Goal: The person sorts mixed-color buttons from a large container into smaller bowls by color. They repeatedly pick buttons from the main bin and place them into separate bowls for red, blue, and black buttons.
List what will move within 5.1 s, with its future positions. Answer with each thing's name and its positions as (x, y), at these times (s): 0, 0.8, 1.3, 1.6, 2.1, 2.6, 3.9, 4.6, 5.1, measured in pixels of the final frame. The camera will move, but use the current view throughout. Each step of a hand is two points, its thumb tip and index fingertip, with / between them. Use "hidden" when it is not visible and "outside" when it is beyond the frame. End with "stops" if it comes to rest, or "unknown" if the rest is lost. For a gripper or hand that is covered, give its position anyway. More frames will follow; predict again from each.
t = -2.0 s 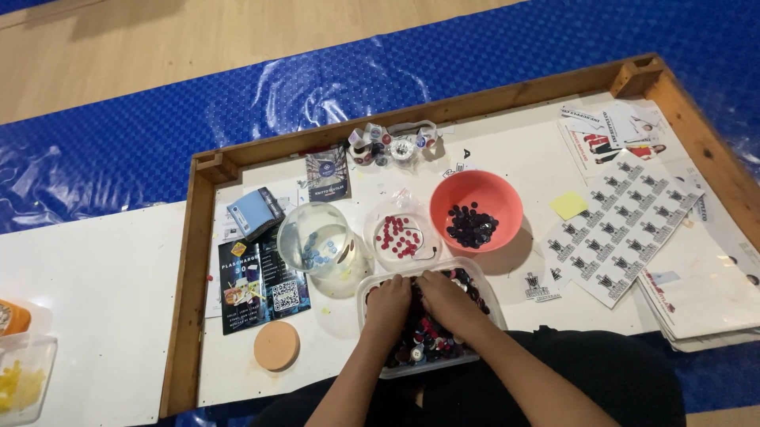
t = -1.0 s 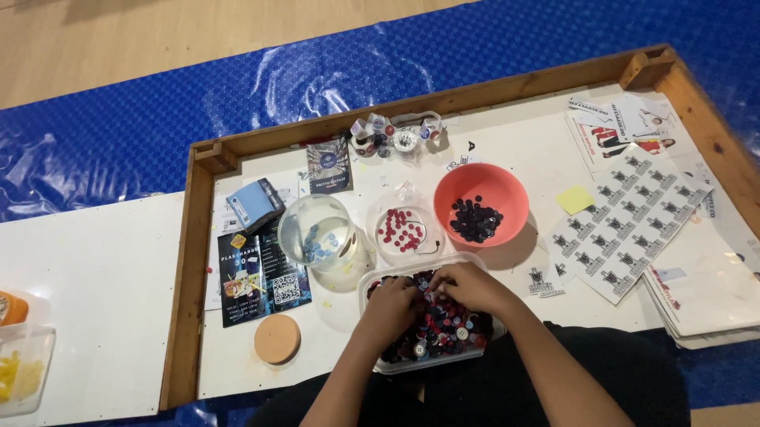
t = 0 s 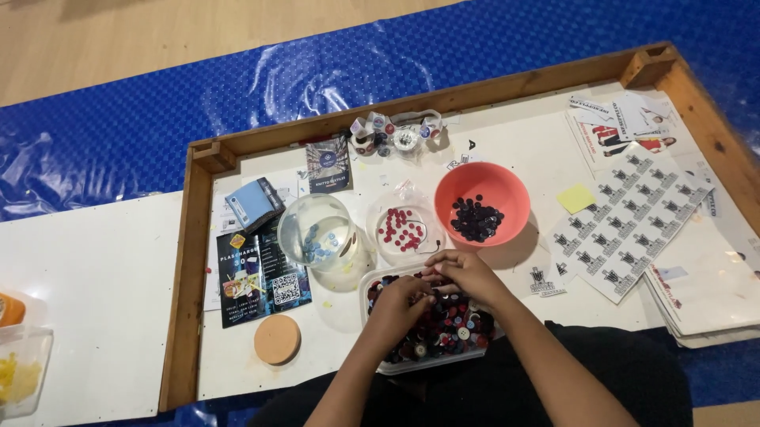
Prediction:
left hand: (433, 301)/(433, 294) (431, 292)/(438, 287) (420, 290)/(415, 290) (418, 294)/(414, 293) (408, 302)/(407, 290) (422, 287)/(419, 284) (415, 288)/(413, 282) (409, 301)/(407, 296) (406, 299)/(398, 293)
right hand: (436, 266)/(425, 263) (444, 260)/(436, 254) (450, 287)/(448, 282) (456, 301)/(457, 297) (436, 294)/(434, 287) (426, 284)/(424, 277) (437, 287)/(438, 285) (424, 283)/(418, 275) (422, 286)/(417, 284)

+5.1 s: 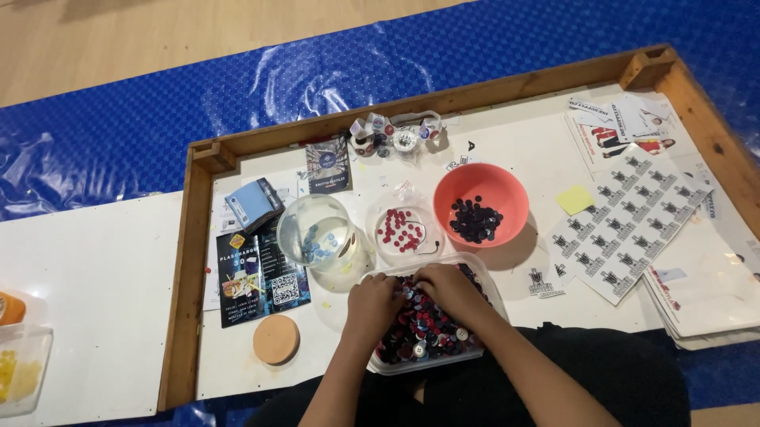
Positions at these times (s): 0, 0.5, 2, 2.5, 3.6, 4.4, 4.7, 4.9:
left hand: (404, 299)/(396, 293) (408, 301)/(405, 288) (399, 314)/(400, 309) (410, 336)/(399, 345) (416, 295)/(411, 291) (394, 247)/(393, 235) (402, 261)/(403, 261) (408, 300)/(412, 298)
right hand: (420, 286)/(415, 283) (462, 253)/(456, 243) (449, 295)/(439, 291) (429, 294)/(425, 294) (429, 282)/(427, 279) (423, 245)/(416, 229) (425, 271)/(417, 262) (428, 306)/(430, 296)

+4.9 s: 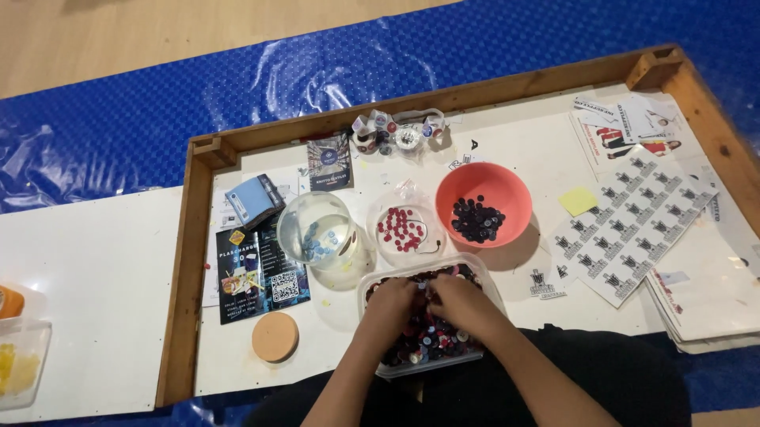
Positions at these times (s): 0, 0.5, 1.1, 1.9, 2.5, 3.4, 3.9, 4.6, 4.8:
left hand: (410, 301)/(413, 298) (401, 302)/(404, 291) (400, 306)/(407, 292) (425, 299)/(429, 295) (428, 281)/(426, 276) (402, 302)/(401, 299) (407, 295)/(408, 287) (413, 302)/(413, 288) (414, 309)/(414, 288)
right hand: (430, 308)/(432, 298) (437, 300)/(439, 290) (427, 290)/(437, 283) (441, 278)/(436, 273) (437, 268)/(426, 264) (430, 289)/(426, 284) (426, 278)/(424, 273) (426, 259)/(418, 236) (430, 262)/(417, 235)

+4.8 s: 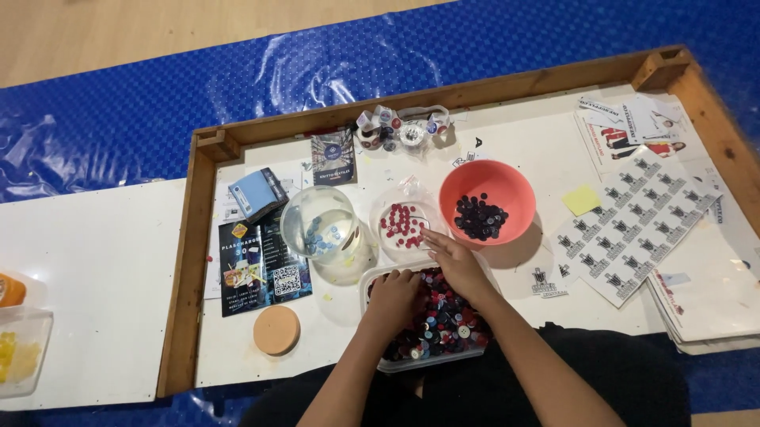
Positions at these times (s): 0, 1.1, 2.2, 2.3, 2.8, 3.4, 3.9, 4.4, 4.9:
left hand: (417, 304)/(417, 283) (397, 299)/(402, 295) (414, 296)/(419, 287) (409, 294)/(414, 286) (405, 290)/(407, 289) (307, 228)/(302, 220) (414, 277)/(414, 273) (433, 293)/(435, 291) (430, 283)/(430, 270)
right hand: (433, 257)/(421, 230) (442, 282)/(438, 275) (437, 286)/(438, 283) (438, 286)/(439, 280) (447, 303)/(447, 300) (429, 306)/(426, 294) (449, 291)/(451, 288) (450, 281)/(451, 286) (435, 276)/(435, 274)

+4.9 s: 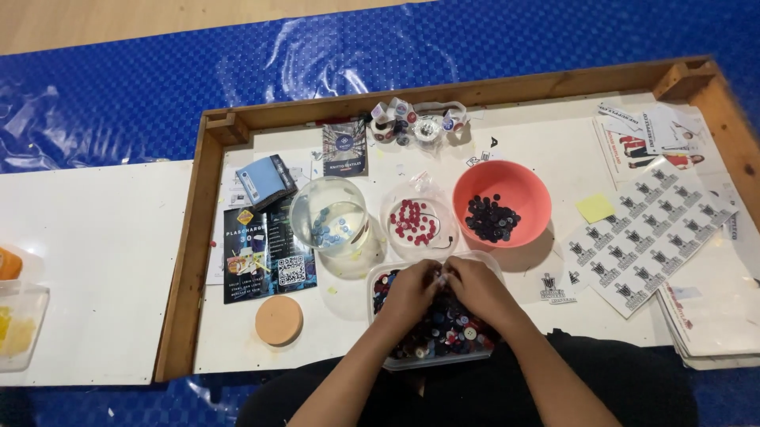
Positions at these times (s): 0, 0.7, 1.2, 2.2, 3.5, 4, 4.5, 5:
small light blue button: (441, 279) (320, 221) hidden hidden hidden hidden hidden hidden
left hand: (440, 283)/(441, 270) (318, 230)/(322, 218) (326, 234)/(332, 222) (421, 293)/(421, 284) (404, 314)/(404, 294) (400, 311)/(412, 296) (396, 334)/(406, 287) (433, 335)/(457, 309)
right hand: (448, 277)/(447, 275) (419, 312)/(414, 284) (453, 303)/(436, 291) (452, 283)/(449, 267) (479, 292)/(469, 285) (452, 309)/(450, 308) (454, 315)/(452, 317) (465, 319)/(466, 319)

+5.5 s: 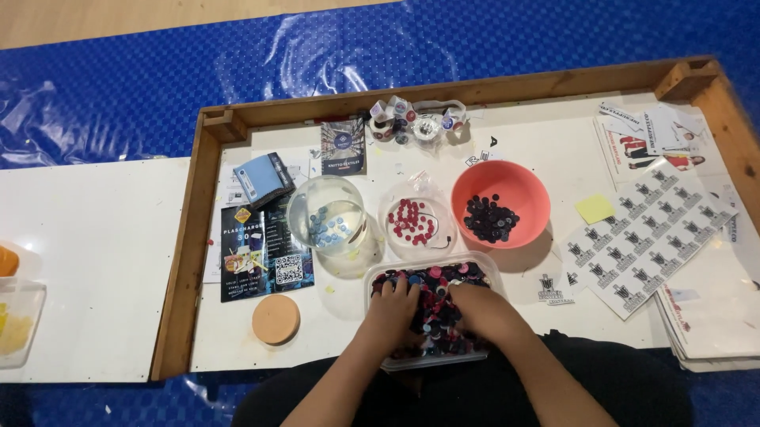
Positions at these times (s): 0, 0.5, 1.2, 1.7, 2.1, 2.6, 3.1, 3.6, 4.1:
left hand: (418, 344)/(414, 290) (420, 316)/(405, 291) (416, 313)/(414, 303) (407, 306)/(411, 304) (313, 235)/(314, 226) (352, 275)/(364, 265) (406, 342)/(410, 303) (397, 334)/(402, 310) (401, 332)/(405, 309)
right hand: (461, 331)/(451, 308) (442, 316)/(448, 278) (463, 295)/(454, 273) (448, 291)/(447, 276) (452, 342)/(442, 323) (431, 335)/(408, 306) (461, 316)/(450, 298) (427, 315)/(421, 297) (448, 315)/(448, 306)

